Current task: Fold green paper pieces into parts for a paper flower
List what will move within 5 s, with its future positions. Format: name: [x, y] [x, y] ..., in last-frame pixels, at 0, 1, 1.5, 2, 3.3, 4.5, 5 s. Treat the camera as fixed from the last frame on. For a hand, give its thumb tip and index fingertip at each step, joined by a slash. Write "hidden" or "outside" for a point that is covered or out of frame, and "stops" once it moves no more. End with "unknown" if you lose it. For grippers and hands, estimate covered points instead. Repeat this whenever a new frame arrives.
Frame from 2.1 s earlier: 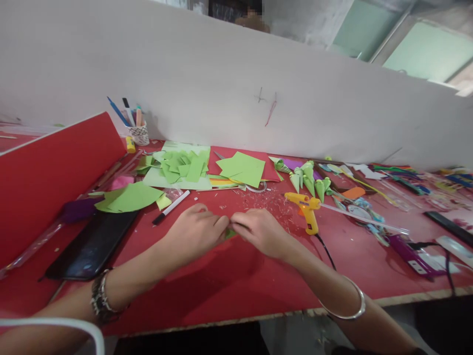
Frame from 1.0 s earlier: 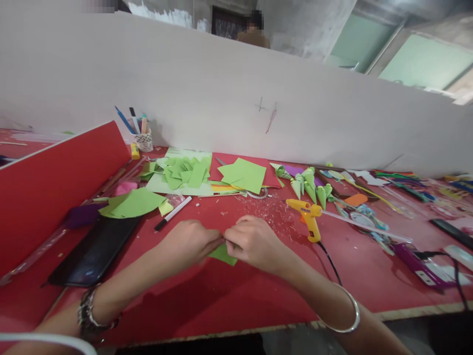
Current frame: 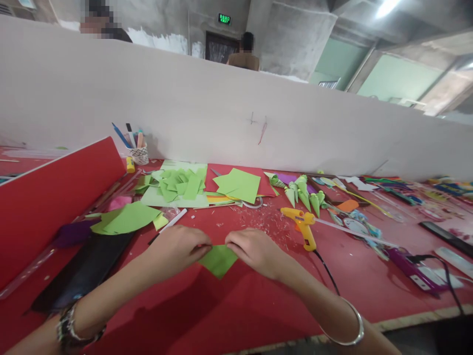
green origami paper, pleated triangle: [219, 259] [215, 243] [209, 239] [212, 242] [216, 234] [217, 231] [218, 236]
left hand: [207, 246]/[206, 254] [206, 245]/[218, 223] [205, 236]/[216, 223] unknown
right hand: [228, 247]/[227, 252] [228, 233]/[228, 241] [213, 265]/[214, 229] [227, 234]/[225, 241] [233, 239]/[238, 239] [223, 242]/[222, 244] [218, 245]/[217, 251]

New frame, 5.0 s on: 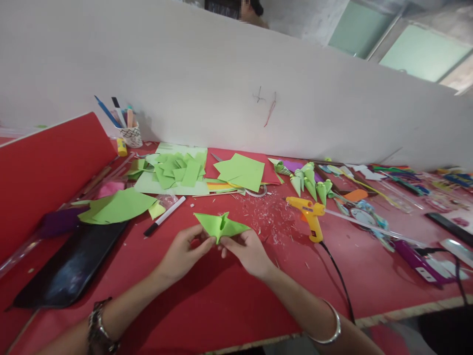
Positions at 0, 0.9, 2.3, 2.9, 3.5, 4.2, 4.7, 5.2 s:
green origami paper, pleated triangle: [220, 227] [213, 236] [218, 237] [216, 246] [215, 245] [213, 246] [209, 254] [206, 248]
left hand: [217, 239]/[215, 245] [216, 248]/[223, 246] [222, 247]/[223, 245] [220, 242]/[218, 258] [219, 241]/[221, 258] [217, 240]/[215, 265] [219, 242]/[219, 254] [217, 240]/[211, 251]
right hand: [219, 237]/[218, 244] [220, 245]/[216, 247] [222, 240]/[224, 239] [223, 237]/[225, 233] [222, 236]/[223, 253] [223, 236]/[226, 257] [219, 243]/[223, 263] [218, 254]/[214, 238]

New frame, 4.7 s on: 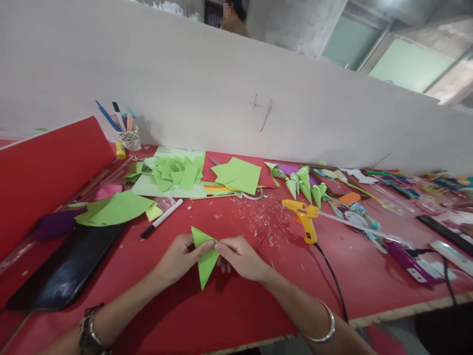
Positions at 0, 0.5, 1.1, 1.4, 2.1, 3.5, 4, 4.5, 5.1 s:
green origami paper, pleated triangle: [205, 255] [203, 249] [207, 256] [208, 254] [214, 251] [211, 253] [214, 261] stops
left hand: [215, 243]/[215, 256] [214, 241]/[207, 253] [208, 238]/[203, 259] [211, 244]/[208, 261] [219, 245]/[210, 261] [214, 239]/[214, 256] [216, 262]/[216, 267] [222, 256]/[214, 271] [222, 273]/[219, 273]
right hand: [215, 244]/[220, 265] [214, 255]/[211, 239] [218, 244]/[219, 247] [220, 242]/[220, 242] [219, 240]/[218, 233] [219, 241]/[218, 236] [215, 247]/[217, 245] [217, 243]/[219, 248] [217, 242]/[218, 248]

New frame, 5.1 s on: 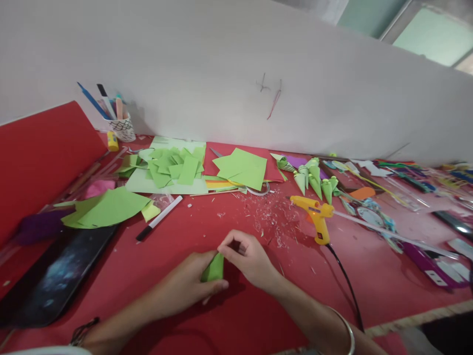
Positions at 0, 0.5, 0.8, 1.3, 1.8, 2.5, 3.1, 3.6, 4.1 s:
green origami paper, pleated triangle: [214, 268] [216, 259] [222, 261] [219, 260] [225, 251] [216, 278] [234, 274] [223, 259] [220, 271]
left hand: [226, 281]/[222, 279] [224, 261]/[217, 275] [223, 257]/[217, 276] [224, 256]/[216, 276] [220, 252]/[213, 277] [222, 263]/[210, 279] [224, 264]/[210, 287] [210, 255]/[195, 292] [215, 259]/[200, 288]
right hand: [220, 247]/[221, 253] [220, 248]/[221, 250] [222, 243]/[225, 252] [218, 248]/[229, 263] [226, 238]/[234, 256] [215, 265]/[234, 279] [228, 264]/[228, 269] [244, 253]/[239, 253] [216, 264]/[227, 272]

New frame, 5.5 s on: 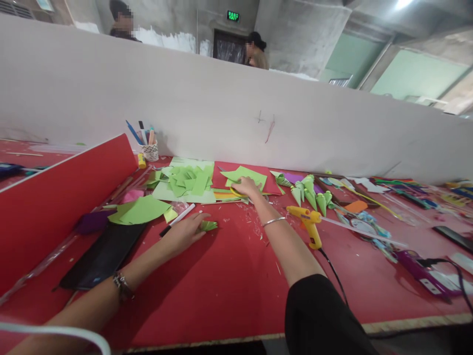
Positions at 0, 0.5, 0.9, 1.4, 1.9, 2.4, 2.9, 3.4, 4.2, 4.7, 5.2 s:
green square paper sheet: [236, 177] [237, 182] [234, 236] [242, 261] [240, 261] [239, 260] [240, 257] [239, 257] [240, 257] [239, 256] [243, 251]
left hand: [205, 231]/[210, 219] [200, 230]/[215, 222] [204, 230]/[212, 227] [228, 271]/[239, 244] [238, 277]/[238, 240] [237, 284]/[237, 239] [231, 292]/[231, 242] [232, 295]/[231, 244] [231, 292]/[239, 267] [229, 298]/[239, 260] [226, 297]/[239, 261]
right hand: [232, 184]/[237, 182] [242, 175]/[238, 176] [251, 245]/[246, 250] [253, 262]/[255, 269] [237, 253]/[243, 255] [237, 248]/[241, 252] [237, 247]/[241, 252] [238, 246]/[243, 252] [238, 246]/[243, 252] [238, 254]/[238, 246] [244, 322]/[232, 297]

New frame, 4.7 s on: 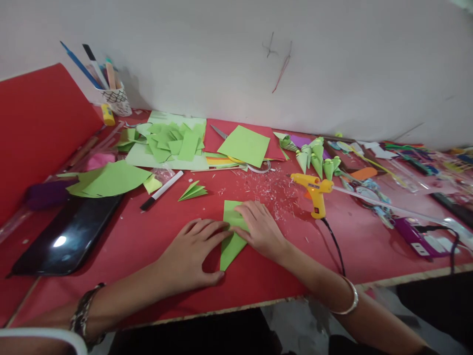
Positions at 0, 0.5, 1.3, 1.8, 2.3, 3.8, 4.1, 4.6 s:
green square paper sheet: [234, 232] [239, 227] [240, 227] [232, 224] [238, 219] [231, 224] [230, 235] [230, 236]
left hand: [223, 273]/[234, 234] [220, 271]/[234, 234] [219, 273]/[234, 234] [226, 258]/[235, 220] [211, 215]/[214, 216] [218, 243]/[216, 244] [212, 243]/[216, 246] [210, 243]/[215, 247]
right hand: [233, 227]/[234, 218] [239, 298]/[227, 271] [275, 225]/[266, 221] [251, 228]/[243, 217] [250, 249]/[246, 205] [237, 240]/[235, 241] [241, 241]/[234, 242] [241, 243]/[235, 243]

